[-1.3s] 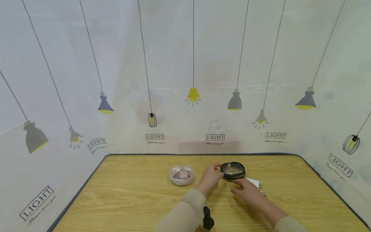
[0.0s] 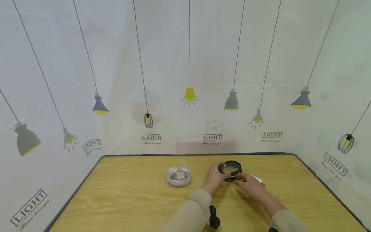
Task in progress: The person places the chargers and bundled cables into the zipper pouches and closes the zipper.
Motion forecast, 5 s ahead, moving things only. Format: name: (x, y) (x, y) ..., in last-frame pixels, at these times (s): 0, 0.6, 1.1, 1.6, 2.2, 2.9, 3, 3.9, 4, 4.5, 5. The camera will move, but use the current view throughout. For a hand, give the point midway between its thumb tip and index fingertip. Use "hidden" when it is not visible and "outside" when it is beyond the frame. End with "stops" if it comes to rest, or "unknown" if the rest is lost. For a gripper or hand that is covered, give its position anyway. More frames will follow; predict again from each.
black zipper pouch with clear lid: (230, 171) (227, 173) (226, 178) (224, 182) (224, 184) (226, 185) stops
bundled white cable with red tie: (258, 200) (258, 200) (258, 200) (258, 200) (258, 200) (258, 200) (258, 200) (258, 200) (258, 200) (256, 191) (255, 191)
left hand: (225, 166) (222, 168) (220, 170) (217, 172) (210, 174) (216, 181) stops
right hand: (232, 175) (232, 176) (231, 177) (225, 182) (225, 182) (225, 181) (224, 182) (244, 183) (248, 182) (258, 187) (258, 188)

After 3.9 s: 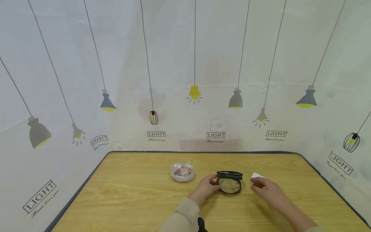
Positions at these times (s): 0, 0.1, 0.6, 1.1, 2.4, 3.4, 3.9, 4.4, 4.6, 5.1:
bundled white cable with red tie: (253, 183) (253, 183) (259, 184) (258, 185) (231, 185) (227, 179) stops
right hand: (247, 180) (252, 180) (262, 185) (262, 185) (236, 183) (231, 177) (231, 176) (234, 177) (238, 177) (251, 178)

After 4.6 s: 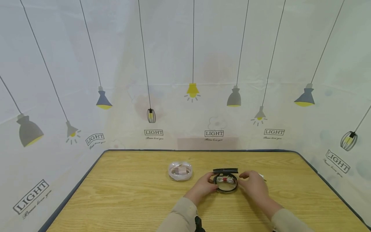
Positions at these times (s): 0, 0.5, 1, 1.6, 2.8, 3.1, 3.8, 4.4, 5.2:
white charger plug: (261, 177) (261, 177) (256, 177) (256, 177) (242, 188) (233, 189) (225, 188) stops
right hand: (236, 176) (249, 176) (258, 175) (256, 175) (243, 185) (234, 186) (227, 185) stops

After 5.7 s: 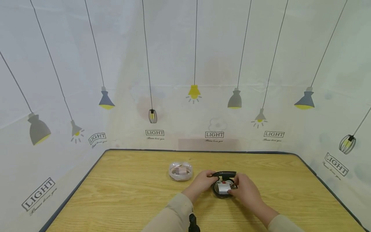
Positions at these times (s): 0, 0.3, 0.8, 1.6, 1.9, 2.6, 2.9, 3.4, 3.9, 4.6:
black zipper pouch with clear lid: (225, 184) (225, 185) (225, 186) (225, 187) (225, 188) (223, 190) (221, 190) (220, 192) stops
white charger plug: (224, 189) (225, 189) (225, 189) (224, 188) (225, 189) (222, 190) (220, 191) (218, 192) stops
bundled white cable with red tie: (224, 182) (224, 182) (224, 183) (225, 183) (224, 184) (223, 185) (223, 186) (222, 188) (221, 190) (224, 192)
left hand: (217, 173) (217, 174) (218, 179) (215, 185) (215, 184) (215, 183) (215, 185) (213, 184) (213, 181) (218, 190)
right hand: (230, 185) (231, 181) (233, 171) (234, 178) (234, 179) (233, 184) (231, 187) (231, 193) (226, 199) (230, 189)

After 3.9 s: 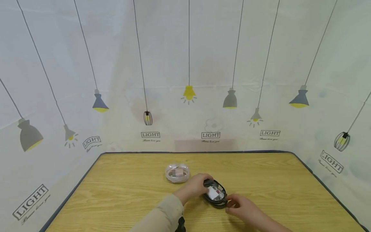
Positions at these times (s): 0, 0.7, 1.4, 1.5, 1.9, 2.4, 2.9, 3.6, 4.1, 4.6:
left hand: (210, 182) (216, 191) (214, 198) stops
right hand: (224, 200) (227, 190) (225, 191) (225, 191) (226, 191) (226, 194) (227, 195) (229, 200) (227, 203) (226, 204)

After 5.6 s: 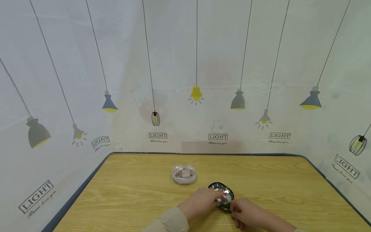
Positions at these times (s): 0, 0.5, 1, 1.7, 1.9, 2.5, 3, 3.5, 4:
right hand: (230, 210) (231, 208) (237, 205) (239, 198) (239, 196) (239, 198) (239, 200) (239, 204) (237, 206)

